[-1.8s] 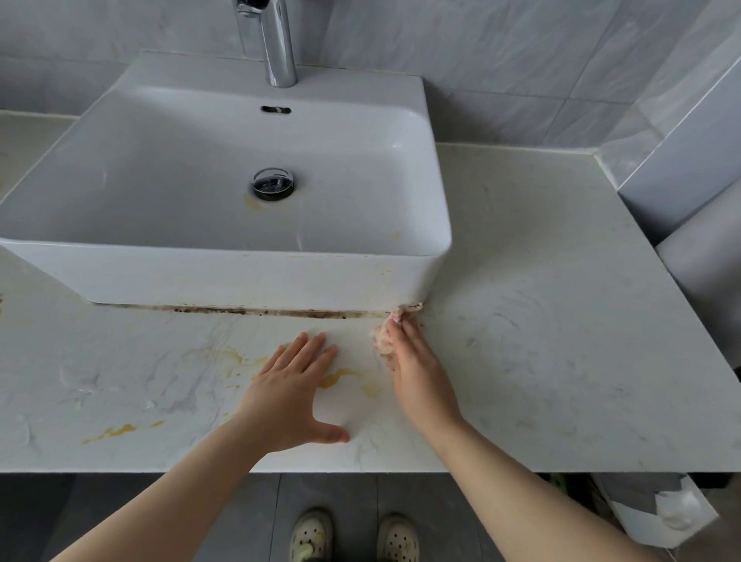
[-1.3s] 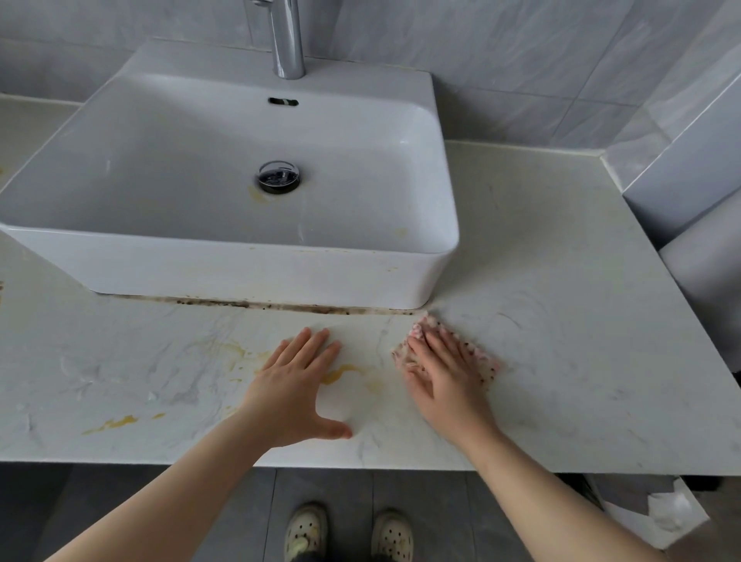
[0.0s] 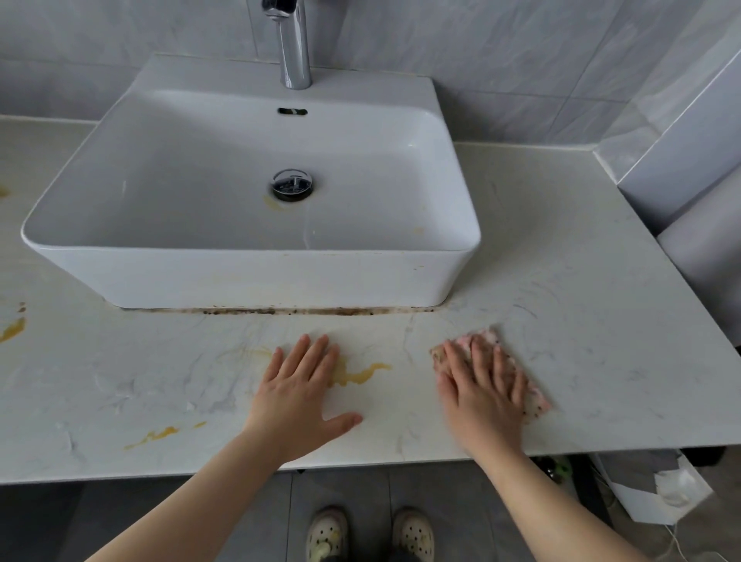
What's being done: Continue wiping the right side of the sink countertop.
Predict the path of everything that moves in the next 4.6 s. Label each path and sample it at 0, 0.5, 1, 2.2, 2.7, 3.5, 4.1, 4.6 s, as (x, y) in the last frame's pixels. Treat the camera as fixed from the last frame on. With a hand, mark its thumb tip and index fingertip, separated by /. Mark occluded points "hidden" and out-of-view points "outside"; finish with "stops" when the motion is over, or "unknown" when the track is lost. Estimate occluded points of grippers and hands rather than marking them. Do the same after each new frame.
pink dotted rag: (489, 371) (482, 360) (486, 354) (459, 390) (456, 385) (428, 358) (379, 361) (404, 370)
left hand: (362, 411)/(334, 332) (353, 415)/(334, 330) (352, 420)/(336, 331) (356, 435)/(338, 333) (341, 425)/(337, 334) (309, 418)/(306, 320) stops
right hand: (433, 367)/(444, 334) (437, 341)/(452, 312) (430, 342)/(439, 312) (416, 391)/(417, 373) (410, 388)/(412, 378) (379, 351)/(389, 325) (343, 375)/(348, 361) (382, 380)/(384, 361)

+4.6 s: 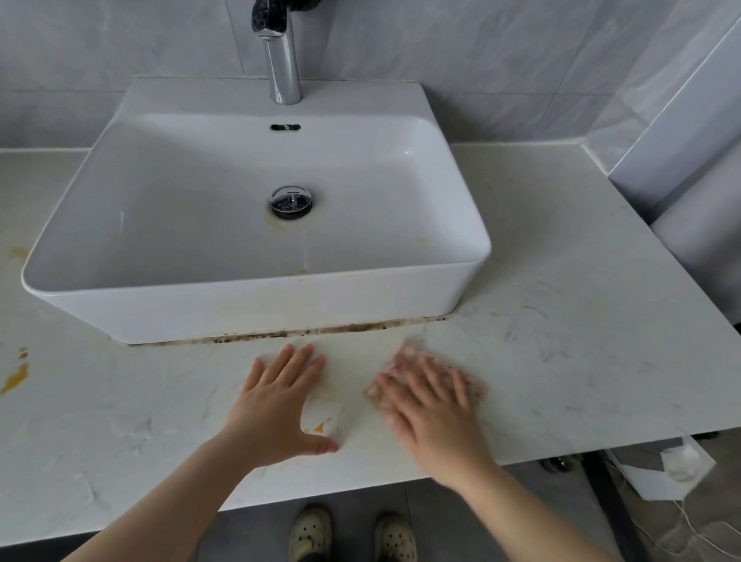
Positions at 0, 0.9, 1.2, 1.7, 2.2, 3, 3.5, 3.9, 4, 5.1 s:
pink dotted rag: (423, 382) (368, 396) (350, 387) (325, 394) (319, 394) (308, 372) (276, 392) (321, 375) (281, 396) (225, 401)
left hand: (337, 443)/(323, 342) (280, 442)/(260, 363) (276, 448)/(263, 368) (246, 474)/(240, 357) (249, 477)/(247, 357) (201, 440)/(197, 377) (195, 481)/(197, 400) (187, 482)/(193, 362) (173, 482)/(195, 362) (90, 519)/(115, 418)
right hand: (403, 395)/(401, 374) (330, 414)/(339, 383) (297, 402)/(312, 379) (278, 418)/(289, 399) (295, 407)/(303, 390) (239, 391)/(262, 363) (222, 412)/(243, 392) (269, 373)/(291, 336) (231, 417)/(248, 387) (165, 422)/(203, 380)

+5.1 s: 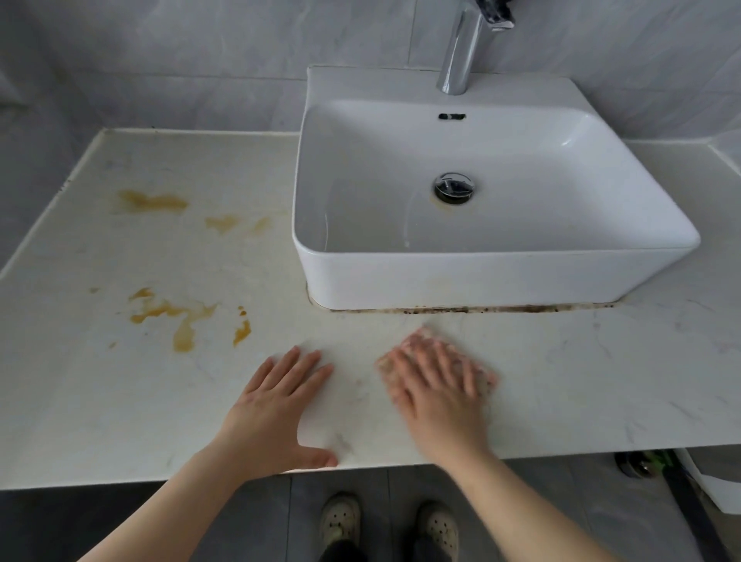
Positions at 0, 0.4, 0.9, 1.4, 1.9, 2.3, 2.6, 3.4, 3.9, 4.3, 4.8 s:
pink dotted rag: (437, 365) (401, 363) (421, 339) (390, 368) (407, 379) (401, 389) (487, 387) (394, 382) (382, 358) (372, 350) (323, 335)
left hand: (342, 457)/(323, 374) (330, 452)/(311, 376) (328, 443)/(315, 361) (326, 449)/(310, 372) (324, 448)/(311, 350) (332, 452)/(315, 347) (326, 453)/(310, 344) (250, 441)/(239, 385) (241, 447)/(237, 389) (236, 440)/(233, 386) (153, 422)/(128, 336)
right hand: (397, 378)/(398, 346) (360, 380)/(363, 353) (392, 354)/(396, 325) (358, 389)/(367, 355) (383, 401)/(390, 373) (368, 418)/(371, 389) (438, 390)/(448, 352) (350, 390)/(363, 369) (331, 371)/(350, 333) (328, 356)/(342, 325) (285, 345)/(303, 321)

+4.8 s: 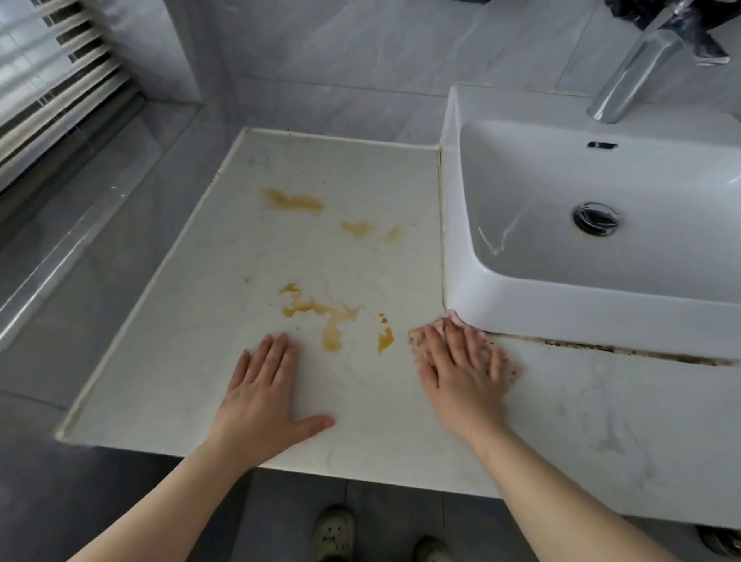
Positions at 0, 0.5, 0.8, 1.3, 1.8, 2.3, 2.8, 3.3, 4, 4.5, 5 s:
pink dotted rag: (462, 353) (427, 326) (399, 351) (406, 332) (401, 301) (402, 360) (347, 375) (319, 360) (316, 324) (315, 316) (272, 352)
left hand: (329, 418)/(288, 329) (300, 394)/(277, 340) (292, 388)/(270, 336) (284, 375)/(270, 335) (277, 361)/(260, 326) (270, 359)/(259, 331) (201, 373)/(204, 347) (204, 359)/(213, 327) (214, 342)/(213, 320) (207, 348)/(201, 324) (178, 359)/(168, 335)
right hand: (427, 359)/(436, 336) (381, 335)/(391, 306) (365, 368)/(371, 342) (370, 336)/(382, 316) (371, 314)/(377, 293) (369, 371)/(367, 352) (297, 379)/(320, 358) (274, 380)/(283, 363) (289, 348)/(289, 321) (288, 319)/(297, 301) (253, 382)/(245, 352)

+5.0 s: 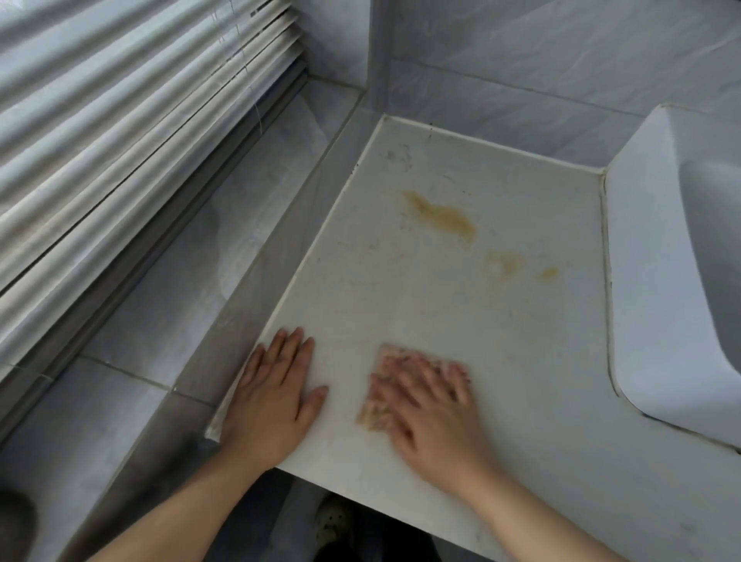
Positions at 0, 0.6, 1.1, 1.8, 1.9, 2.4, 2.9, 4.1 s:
pink dotted rag: (411, 386) (419, 385) (443, 403) (394, 301) (437, 315) (479, 358) (526, 312) (506, 291)
left hand: (320, 374)/(302, 340) (304, 400)/(297, 367) (311, 403)/(303, 373) (302, 395)/(301, 369) (326, 379)/(320, 359) (395, 349)/(378, 321) (416, 322)/(395, 290) (413, 300)/(393, 269)
right hand: (390, 416)/(380, 377) (391, 413)/(387, 373) (400, 425)/(403, 390) (366, 312)/(370, 282) (396, 334)/(401, 305) (448, 383)/(452, 350) (499, 322)/(499, 304) (491, 294)/(488, 278)

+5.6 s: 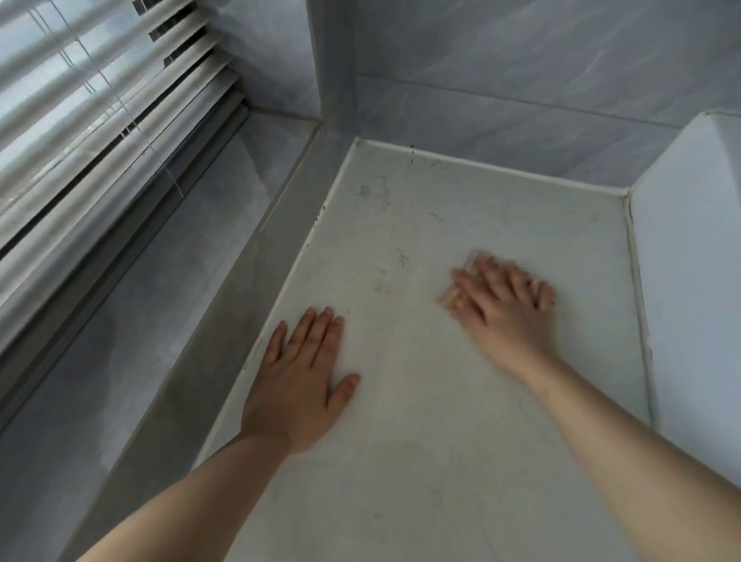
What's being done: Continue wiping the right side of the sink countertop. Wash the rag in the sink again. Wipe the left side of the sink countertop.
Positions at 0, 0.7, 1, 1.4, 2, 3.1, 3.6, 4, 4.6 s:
pink dotted rag: (492, 287) (500, 370) (580, 427) (431, 405) (733, 446) hidden outside (525, 352) (459, 394)
left hand: (348, 368)/(328, 323) (345, 385)/(340, 326) (344, 423)/(331, 381) (338, 432)/(343, 369) (698, 440)/(699, 378) outside outside (480, 376)/(468, 349) (387, 348)/(381, 307)
right hand: (451, 295)/(449, 270) (450, 396)/(452, 357) (525, 426)/(530, 380) (410, 441)/(402, 422) (736, 405)/(733, 414) outside outside (566, 332)/(572, 379) (440, 420)/(430, 383)

